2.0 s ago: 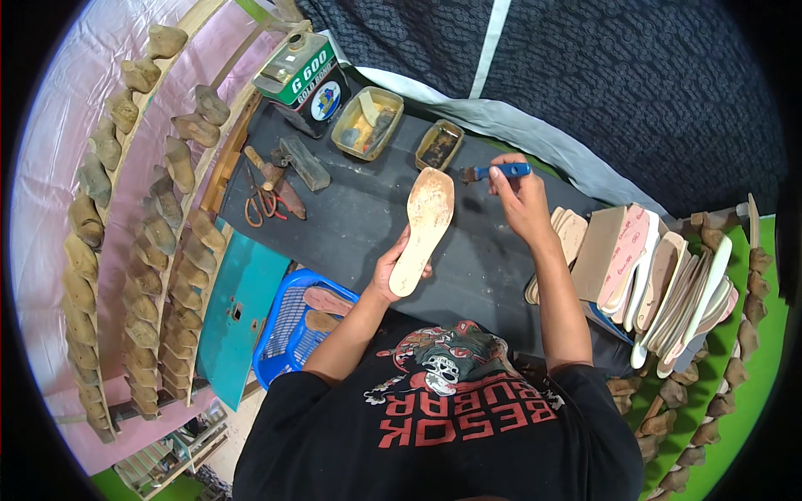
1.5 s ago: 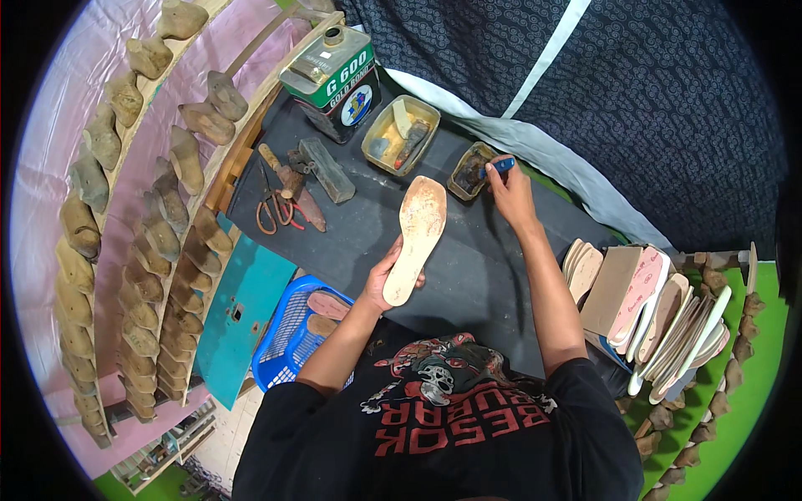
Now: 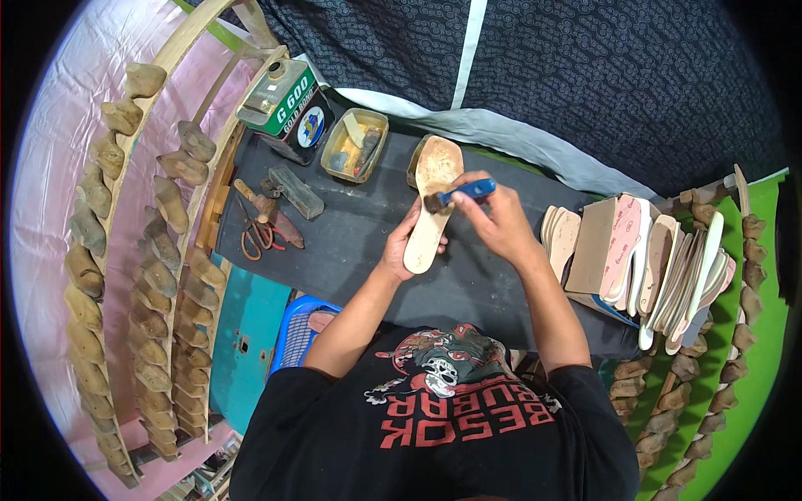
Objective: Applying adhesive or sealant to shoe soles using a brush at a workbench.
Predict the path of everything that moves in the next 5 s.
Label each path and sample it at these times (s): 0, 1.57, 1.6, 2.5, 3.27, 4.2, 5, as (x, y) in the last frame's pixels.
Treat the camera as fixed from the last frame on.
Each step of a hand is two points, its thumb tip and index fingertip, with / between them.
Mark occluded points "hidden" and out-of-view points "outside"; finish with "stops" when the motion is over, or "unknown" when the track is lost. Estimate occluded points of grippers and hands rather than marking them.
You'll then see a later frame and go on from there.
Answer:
blue-handled glue brush: (461, 193) (476, 194) (473, 197) (485, 203) (458, 219) (452, 224) (470, 239)
tan shoe sole: (432, 203) (447, 205) (447, 205) (455, 207) (460, 207) (467, 207) (460, 203)
left hand: (414, 213)/(426, 192) (425, 216)/(448, 198) (426, 216)/(448, 198) (430, 219)/(454, 197) (439, 215)/(457, 198) (441, 213)/(459, 201) (439, 210)/(456, 192)
right hand: (458, 198)/(460, 188) (484, 183)/(480, 182) (479, 187)/(475, 187) (495, 188)/(487, 192) (454, 232)/(457, 218) (451, 234)/(454, 218) (466, 252)/(470, 234)

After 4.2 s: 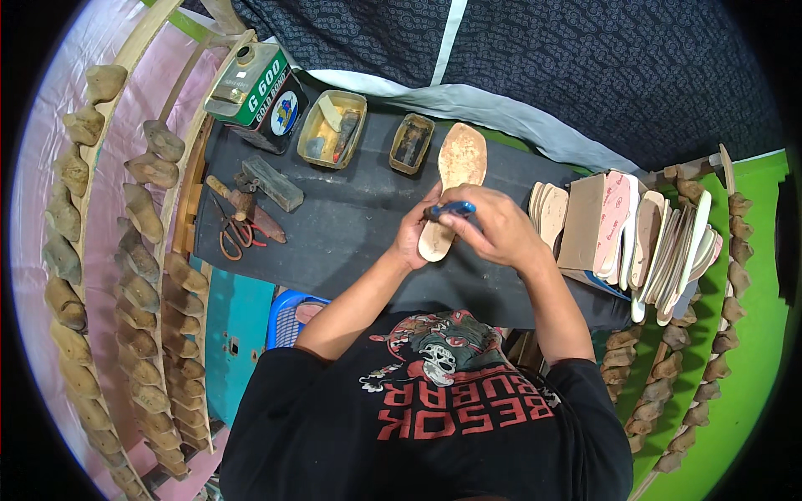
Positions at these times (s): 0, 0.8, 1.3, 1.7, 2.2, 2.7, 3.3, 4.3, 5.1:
blue-handled glue brush: (449, 210) (467, 225) (456, 233) (473, 198) (479, 195) (448, 246) (440, 237) (459, 197) (464, 193)
right hand: (448, 221)/(449, 203) (464, 238)/(467, 220) (455, 242)/(458, 226) (468, 209)/(476, 193) (475, 205)/(479, 190) (444, 258)/(447, 241) (440, 252)/(441, 236) (454, 202)/(460, 193) (460, 195)/(467, 188)

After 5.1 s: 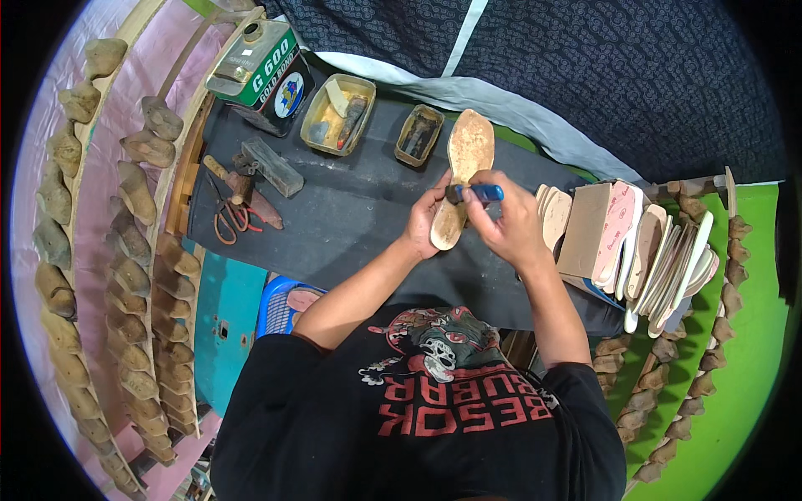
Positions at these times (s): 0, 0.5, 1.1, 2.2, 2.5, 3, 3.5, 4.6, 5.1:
blue-handled glue brush: (474, 193) (484, 181) (464, 241) (467, 239) (455, 246) (473, 224) (489, 225) (504, 238) (478, 204)
tan shoe sole: (464, 177) (463, 168) (461, 170) (446, 166) (449, 165) (449, 167) (453, 177) (471, 252) (429, 206)
left hand: (442, 187)/(458, 166) (441, 180)/(458, 157) (438, 183)/(458, 159) (426, 176)/(443, 153) (430, 177)/(446, 156) (432, 176)/(446, 155) (436, 185)/(445, 158) (461, 251)/(454, 228) (419, 213)/(414, 190)
right hand: (470, 195)/(477, 188) (477, 186)/(485, 176) (463, 253)/(461, 226) (459, 246)/(465, 230) (452, 252)/(458, 236) (468, 237)/(473, 220) (485, 230)/(489, 220) (500, 225)/(493, 218) (481, 189)/(472, 191)

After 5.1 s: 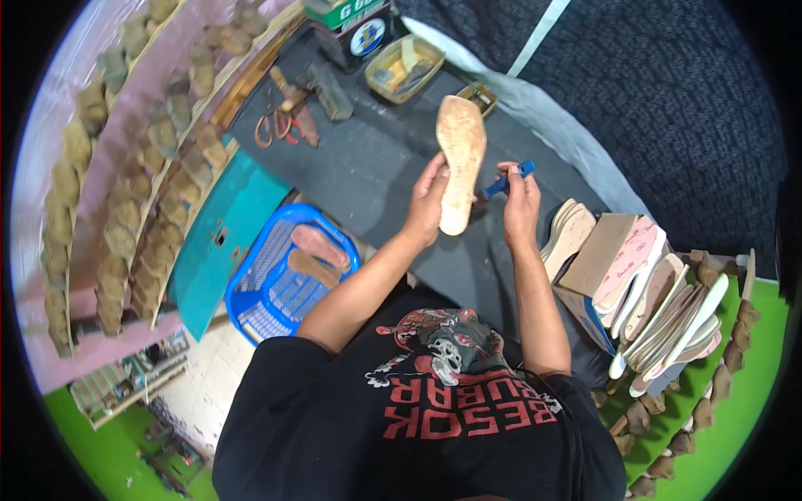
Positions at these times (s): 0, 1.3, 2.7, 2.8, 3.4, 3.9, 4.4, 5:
blue-handled glue brush: (505, 182) (490, 119) stops
tan shoe sole: (460, 163) (443, 156) (291, 272) (292, 278) (303, 256) (301, 263) stops
left hand: (448, 170)/(451, 152) (443, 169)/(445, 149) (309, 278)/(309, 269) (309, 285)/(308, 279) (326, 266)/(323, 262) (328, 279)/(329, 275) (334, 254)/(350, 246) (476, 259)/(498, 247)
right hand: (513, 171)/(504, 171) (474, 179)/(465, 174) (328, 287)/(318, 263) (324, 291)/(315, 269) (327, 268)/(321, 249) (347, 278)/(348, 274) (346, 265)/(342, 256) (495, 275)/(510, 266)

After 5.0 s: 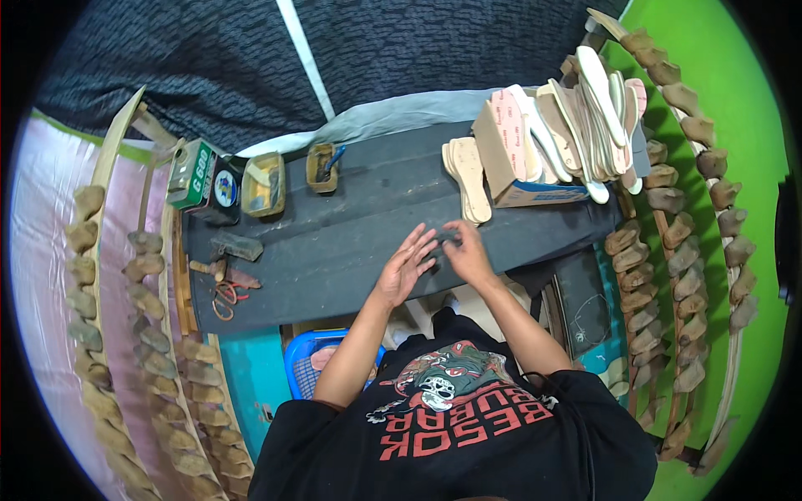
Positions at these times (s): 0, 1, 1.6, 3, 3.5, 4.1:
pale beige shoe sole: (471, 179) (471, 181) (431, 195) (367, 244) (357, 241) (353, 242)
left hand: (412, 247)/(424, 226) (456, 211)/(449, 202) (409, 189)/(429, 188) (368, 246)/(353, 236) (343, 245)/(363, 240) (341, 248)/(361, 240)
right hand: (445, 244)/(447, 228) (472, 231)/(483, 216) (445, 249)/(456, 229) (382, 244)/(386, 228) (348, 165)/(355, 155) (343, 164)/(343, 160)

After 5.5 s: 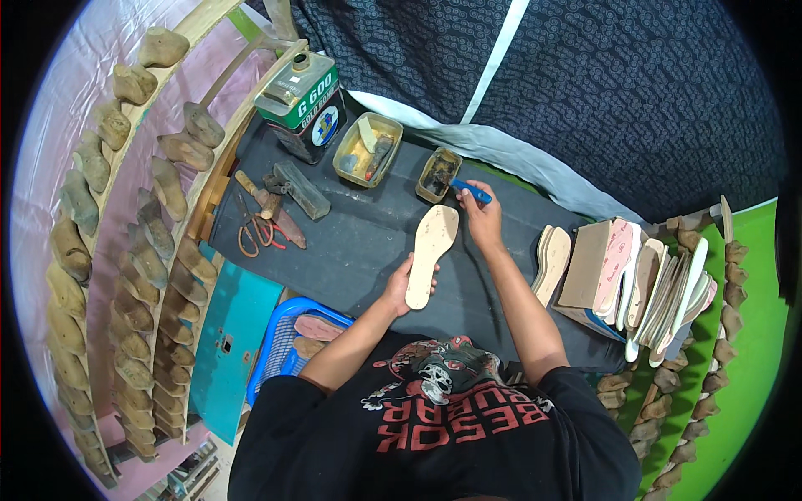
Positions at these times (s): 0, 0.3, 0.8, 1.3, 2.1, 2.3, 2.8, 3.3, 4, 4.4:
blue-handled glue brush: (469, 189) (470, 188) (505, 211) (526, 231) (542, 244) (536, 249) (530, 247) (531, 242) (545, 232) (531, 237)
pale beige shoe sole: (430, 256) (431, 254) (445, 260) (471, 267) (482, 277) (482, 277) (478, 275) (479, 276) (477, 273) (473, 273)
left hand: (411, 253)/(433, 258) (411, 252)/(432, 257) (426, 258)/(446, 262) (453, 263)/(470, 270) (468, 272)/(479, 273) (468, 271)/(481, 275) (464, 270)/(477, 272) (465, 272)/(477, 272) (458, 269)/(475, 273) (454, 269)/(471, 275)
right hand: (465, 190)/(466, 184) (466, 190)/(468, 183) (509, 211)/(508, 206) (526, 231)/(526, 226) (540, 243)/(539, 247) (531, 251)/(537, 248) (524, 245)/(529, 244) (524, 239)/(528, 239) (540, 228)/(543, 230) (525, 232)/(530, 234)

